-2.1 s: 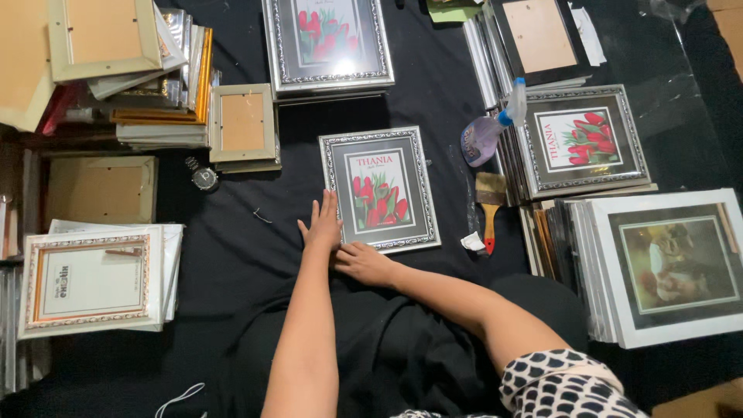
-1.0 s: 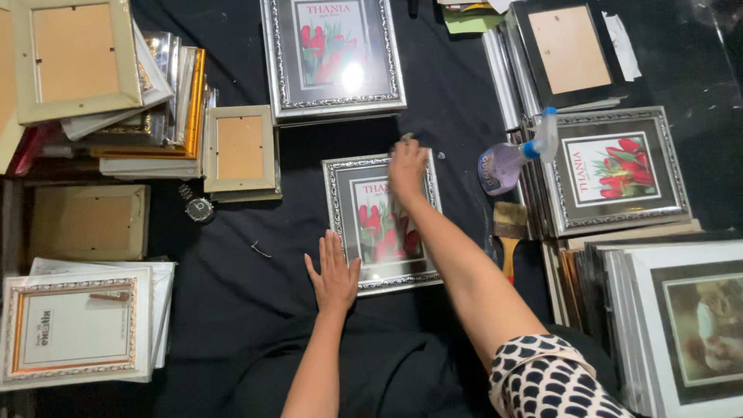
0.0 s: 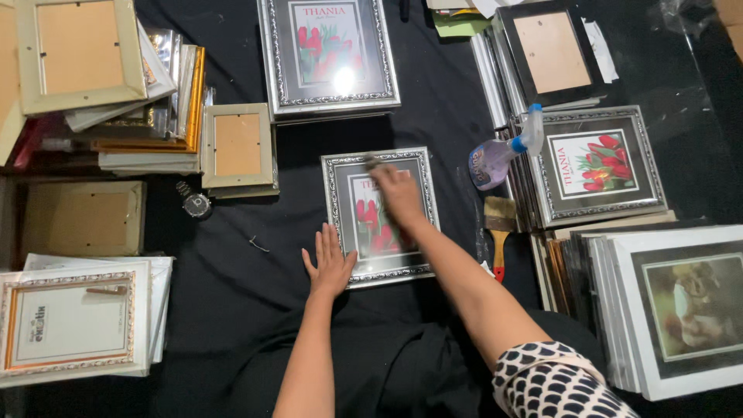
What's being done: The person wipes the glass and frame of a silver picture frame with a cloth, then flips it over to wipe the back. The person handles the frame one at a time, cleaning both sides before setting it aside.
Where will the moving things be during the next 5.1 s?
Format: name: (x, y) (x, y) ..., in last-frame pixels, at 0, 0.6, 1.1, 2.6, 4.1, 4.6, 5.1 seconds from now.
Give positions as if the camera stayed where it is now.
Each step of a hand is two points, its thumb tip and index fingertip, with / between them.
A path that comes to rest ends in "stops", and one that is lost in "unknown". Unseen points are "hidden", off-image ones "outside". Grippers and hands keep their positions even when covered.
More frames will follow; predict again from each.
crumpled gray-brown cloth: (375, 166) (432, 197) (384, 219) (353, 267) (415, 152) (364, 228) (343, 244)
right hand: (381, 182)/(372, 172) (433, 219)/(430, 200) (397, 240)/(384, 226) (356, 283)/(346, 269) (408, 166)/(410, 152) (384, 237)/(367, 234) (356, 266)/(346, 259)

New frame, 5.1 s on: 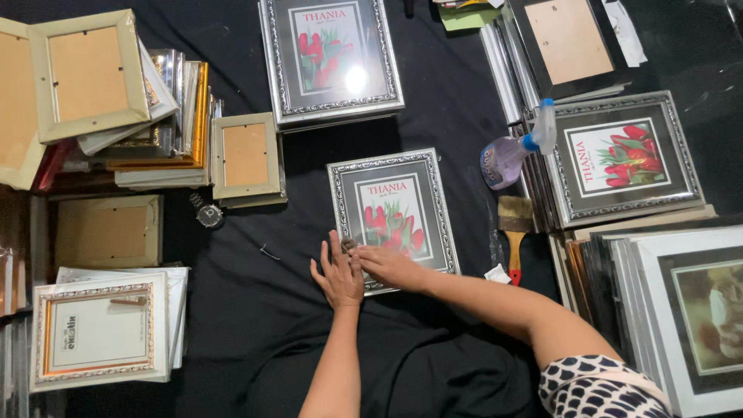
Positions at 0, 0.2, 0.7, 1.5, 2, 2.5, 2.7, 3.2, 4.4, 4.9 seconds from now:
crumpled gray-brown cloth: (349, 246) (343, 186) (343, 247) (343, 215) (363, 254) (458, 247) (457, 242) (457, 240) (431, 248) (384, 257)
left hand: (356, 254)/(333, 233) (356, 255)/(334, 234) (362, 260)/(329, 239) (349, 251)/(342, 231) (348, 250)/(343, 230) (352, 248)/(342, 231) (363, 247)/(342, 232) (343, 236)/(335, 227) (436, 275)/(446, 260) (377, 286)/(386, 267)
right hand: (363, 269)/(354, 262) (359, 197)/(342, 192) (358, 262)/(340, 258) (348, 235)/(337, 219) (367, 273)/(357, 260) (459, 250)/(463, 237) (451, 249)/(454, 236) (448, 249)/(453, 236) (460, 242)/(452, 232) (453, 238)/(448, 222)

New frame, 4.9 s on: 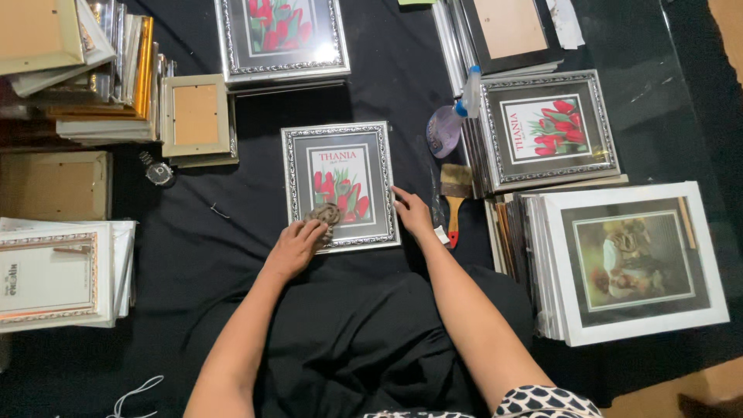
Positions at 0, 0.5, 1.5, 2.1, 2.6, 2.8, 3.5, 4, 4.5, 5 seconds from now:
crumpled gray-brown cloth: (325, 216) (337, 230) (379, 214) (347, 178) (279, 173) (362, 169) (357, 148) (270, 140) (343, 127) (375, 115)
left hand: (318, 243)/(326, 225) (326, 253)/(337, 242) (390, 235)/(397, 221) (373, 200)/(363, 179) (288, 193)/(287, 181) (368, 191)/(371, 175) (376, 174)/(367, 151) (283, 164)/(277, 142) (329, 146)/(338, 129) (376, 128)/(384, 117)

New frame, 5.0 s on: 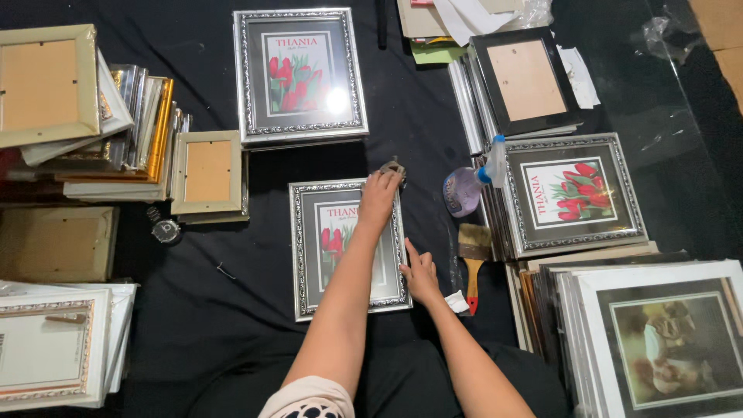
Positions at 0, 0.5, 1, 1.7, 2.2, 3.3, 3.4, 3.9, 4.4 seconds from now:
crumpled gray-brown cloth: (392, 172) (320, 175) (324, 173) (292, 179) (400, 189) (314, 187) (315, 206) (321, 296) (304, 283)
left hand: (394, 185)/(402, 175) (322, 184)/(319, 175) (325, 180)/(329, 178) (293, 193)/(292, 183) (390, 200)/(400, 190) (302, 193)/(309, 177) (309, 216)/(314, 205) (298, 312)/(318, 300) (301, 291)/(298, 248)

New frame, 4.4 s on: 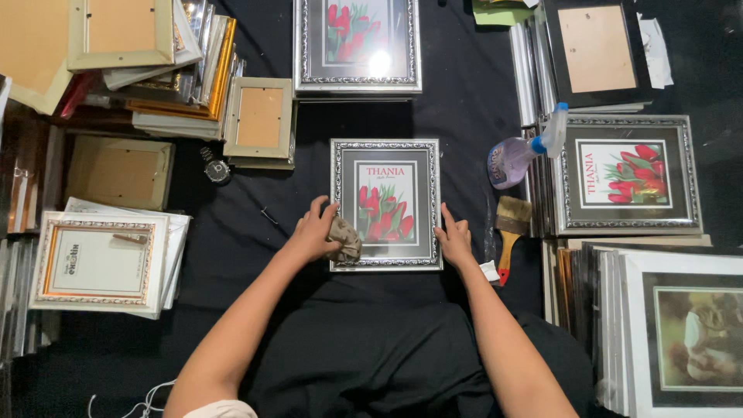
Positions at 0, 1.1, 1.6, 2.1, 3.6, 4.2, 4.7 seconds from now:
crumpled gray-brown cloth: (341, 239) (347, 256) (357, 128) (373, 254) (416, 176) (432, 136) (440, 199)
left hand: (337, 246)/(338, 205) (345, 267)/(350, 248) (364, 135)/(354, 126) (375, 279)/(387, 258) (413, 191)/(421, 182) (427, 134)/(434, 127) (440, 205)/(451, 203)

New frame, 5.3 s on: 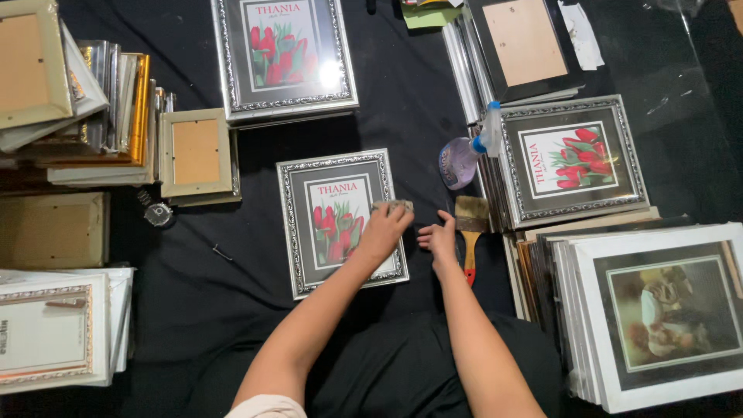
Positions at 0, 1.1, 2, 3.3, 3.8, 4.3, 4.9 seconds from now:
crumpled gray-brown cloth: (396, 208) (383, 236) (361, 235) (319, 163) (338, 281) (309, 156) (308, 193)
left hand: (404, 219)/(409, 217) (382, 244)/(393, 238) (361, 257)/(372, 251) (316, 172)/(317, 168) (333, 300)/(336, 298) (309, 175)/(311, 162) (303, 207)/(306, 200)
right hand: (434, 226)/(441, 212) (402, 227)/(398, 211) stops

